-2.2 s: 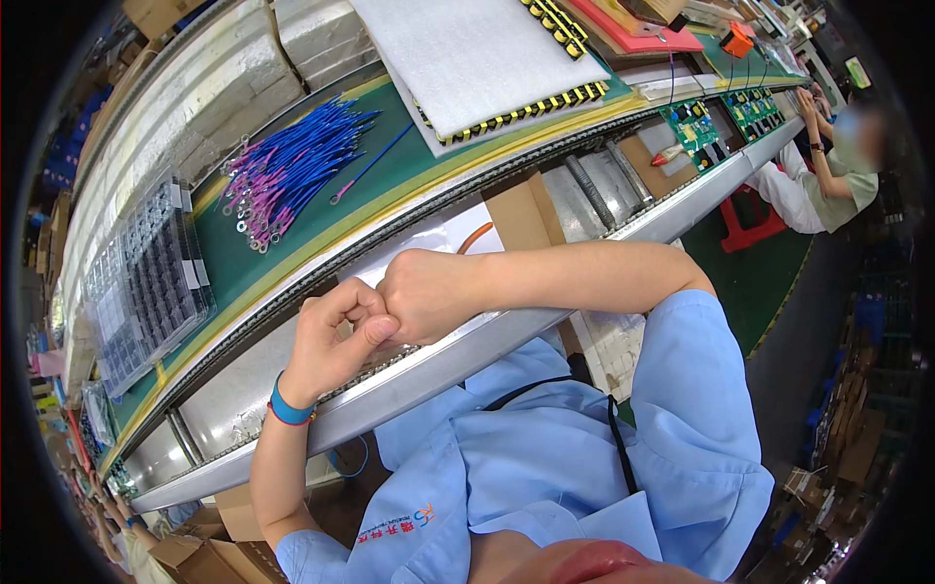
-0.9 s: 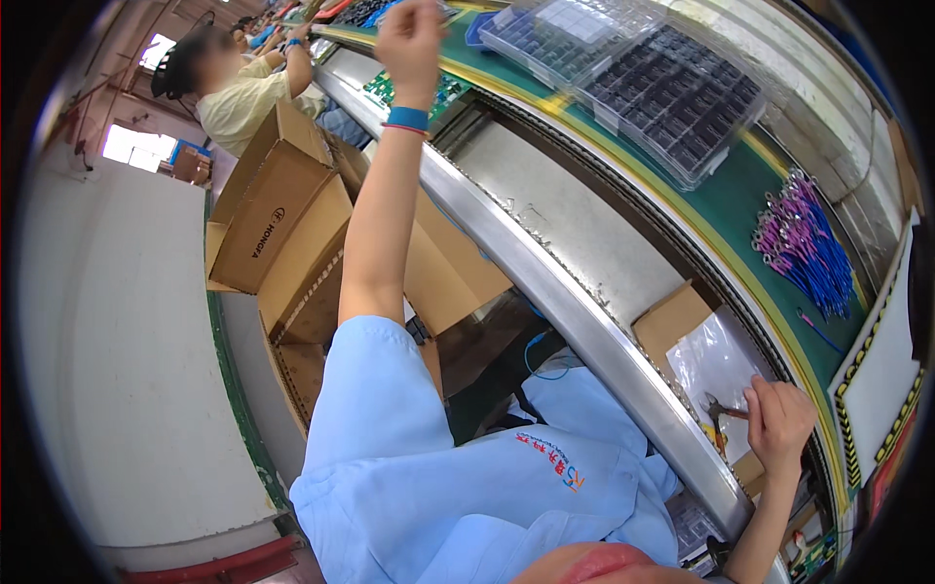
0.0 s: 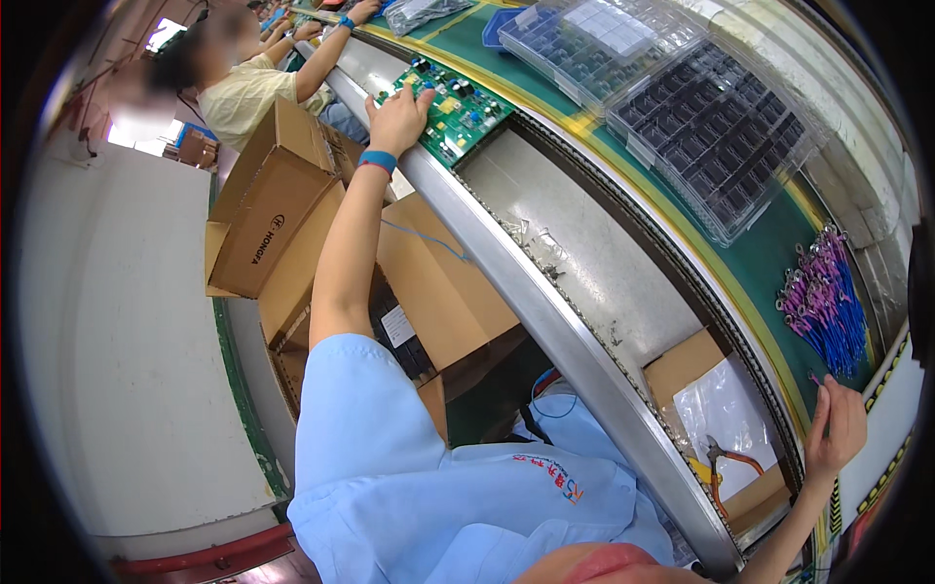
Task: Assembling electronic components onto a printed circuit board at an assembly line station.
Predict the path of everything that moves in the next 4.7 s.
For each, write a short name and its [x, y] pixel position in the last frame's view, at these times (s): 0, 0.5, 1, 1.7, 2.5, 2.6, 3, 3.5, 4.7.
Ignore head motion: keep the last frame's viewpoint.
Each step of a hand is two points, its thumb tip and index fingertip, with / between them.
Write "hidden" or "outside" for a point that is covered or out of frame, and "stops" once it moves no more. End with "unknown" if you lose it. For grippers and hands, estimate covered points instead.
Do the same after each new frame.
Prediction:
green circuit board panel: [446, 111] [591, 234] [709, 393] [727, 425] stops
clear plastic clamshell with label: [660, 99] [660, 99] [660, 99] [660, 99] [644, 85] [642, 81] [728, 150] [733, 132] outside
left hand: [430, 94]/[408, 94] [551, 243]/[545, 189] [652, 457]/[702, 396] [801, 179]/[794, 166] [556, 60]/[491, 34] [556, 56]/[479, 24] [646, 162]/[654, 61] [659, 155]/[705, 135] [761, 239]/[801, 217]
right hand: [828, 390]/[832, 378] [863, 405]/[872, 391] unknown

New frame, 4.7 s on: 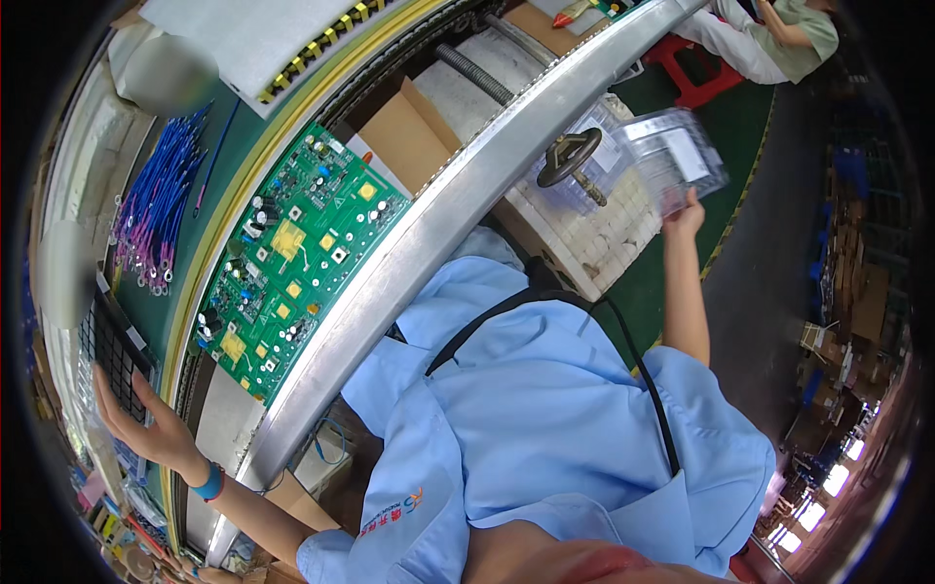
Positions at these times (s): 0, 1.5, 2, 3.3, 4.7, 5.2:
black cube relay: hidden hidden hidden [143, 437] [204, 401] [234, 395]
left hand: [124, 372]/[94, 364] [150, 364]/[121, 341] [150, 388]/[123, 364] [131, 452]/[124, 397] [255, 401]/[221, 346] [272, 394]/[234, 360]
right hand: [693, 186]/[684, 181] [234, 53]/[211, 45] [147, 289]/[123, 292] [125, 382]/[120, 370] [353, 282]/[274, 280] [333, 283]/[291, 244]

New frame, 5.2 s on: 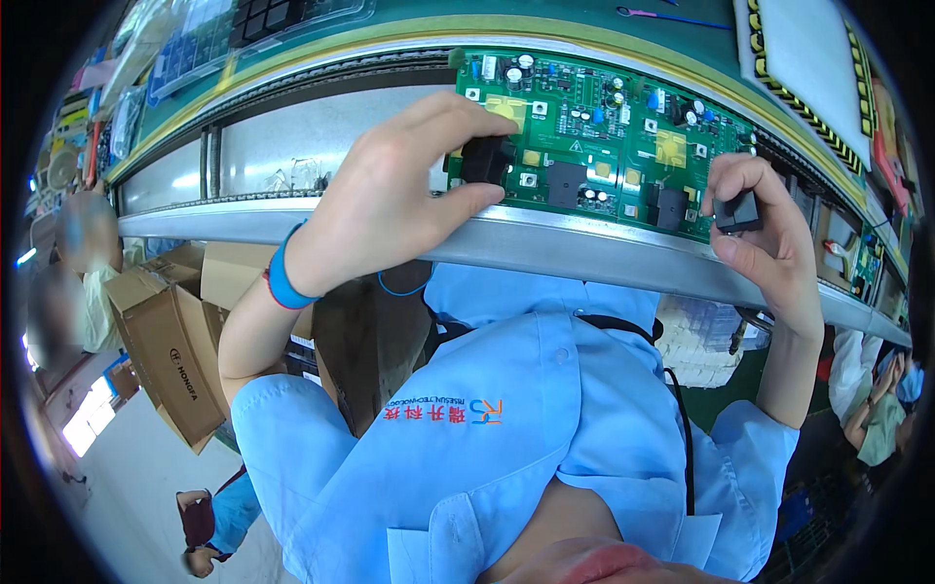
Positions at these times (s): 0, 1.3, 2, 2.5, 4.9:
black cube relay: [736, 212] [723, 220] [710, 223] stops
blue wire with ring terminal: [672, 19] [672, 19] [672, 19] [705, 23] outside
left hand: [488, 198]/[507, 130] outside outside [682, 18]/[675, 5] [661, 74]/[653, 68]
right hand: [712, 248]/[709, 180] [719, 249]/[730, 178] [860, 134]/[871, 110] [856, 121]/[866, 116] unknown

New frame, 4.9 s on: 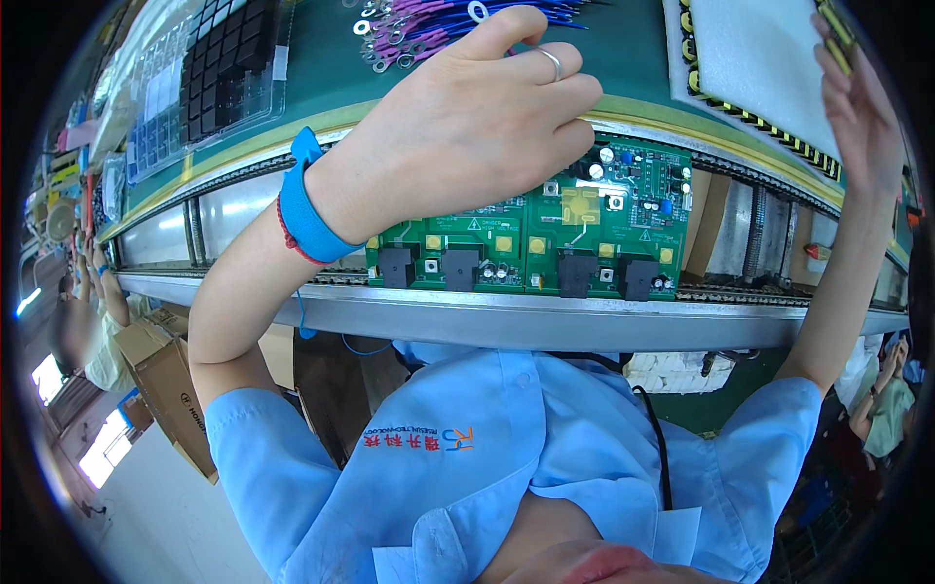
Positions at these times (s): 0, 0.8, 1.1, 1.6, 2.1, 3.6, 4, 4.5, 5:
blue wire with ring terminal: [511, 51] [551, 61] [565, 65] [581, 78] stops
small yellow and black transformer: hidden [722, 180] [724, 175] [681, 174] [619, 177] [500, 155] [490, 154] stops
left hand: [555, 137]/[543, 134] [564, 110]/[553, 105] [563, 152]/[551, 148] outside outside [342, 116]/[321, 92] [301, 161]/[281, 152] [356, 189]/[345, 182] [373, 206]/[361, 202]

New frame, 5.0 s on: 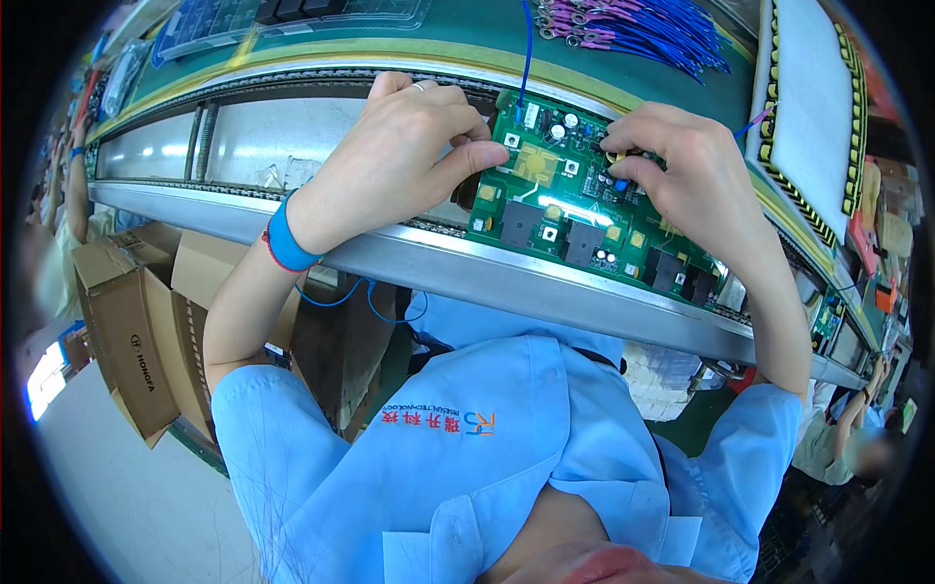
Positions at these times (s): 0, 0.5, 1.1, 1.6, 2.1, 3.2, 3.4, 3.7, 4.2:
green circuit board panel: [621, 204] [631, 211] [630, 212] [630, 212] [734, 262] [807, 294] [812, 313] hidden hidden
small yellow and black transformer: [617, 156] [619, 148] [621, 158] [638, 163] [737, 219] hidden hidden hidden hidden
yellow utility knife: hidden hidden hidden hidden hidden hidden hidden [710, 229] [729, 91]
left hand: [498, 155]/[471, 149] [596, 155]/[631, 126] [600, 159]/[633, 145] [625, 171]/[649, 152] [715, 197]/[738, 176] [613, 238]/[607, 233] [621, 236]/[621, 229] [675, 229]/[674, 209] [182, 260]/[177, 246]
right hand: [628, 163]/[620, 146] [666, 220]/[654, 188] [621, 281]/[620, 245] [626, 302]/[623, 264] [592, 289]/[597, 278] [747, 279]/[748, 270] [770, 292]/[772, 284] [753, 240]/[761, 198] [719, 106]/[698, 98]

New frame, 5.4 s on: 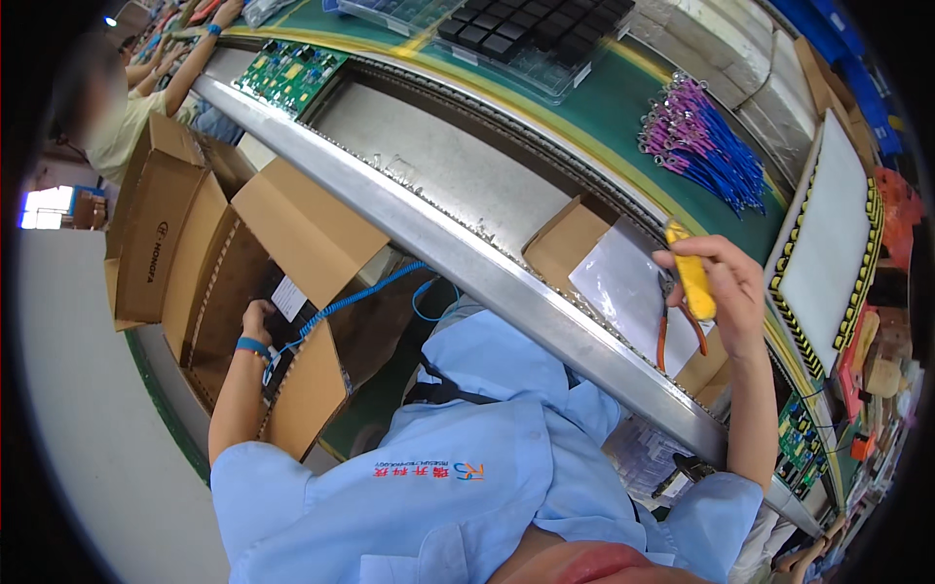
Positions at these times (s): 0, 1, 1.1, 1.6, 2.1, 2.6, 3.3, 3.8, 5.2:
yellow utility knife: [690, 272] [647, 256] [657, 264] [672, 236] [648, 251] [654, 238] [645, 229] [696, 211] [597, 421]
labelled clear pack of black relays: [289, 299] [289, 299] [289, 299] [289, 299] [289, 299] [285, 295] [279, 306] [147, 368] [505, 227]
left hand: [269, 306]/[268, 306] [250, 292]/[248, 296] [259, 303]/[254, 312] [261, 296]/[256, 301] [260, 297]/[260, 296] [244, 300]/[245, 300] [274, 304]/[266, 292] [132, 316]/[126, 295] [353, 152]/[405, 140]
right hand: [709, 265]/[675, 244] [638, 284]/[641, 223] [642, 285]/[640, 223] [658, 247]/[655, 229] [632, 260]/[633, 248] [642, 252]/[641, 237] [632, 231]/[626, 225] [692, 213]/[669, 202] [620, 428]/[616, 416]

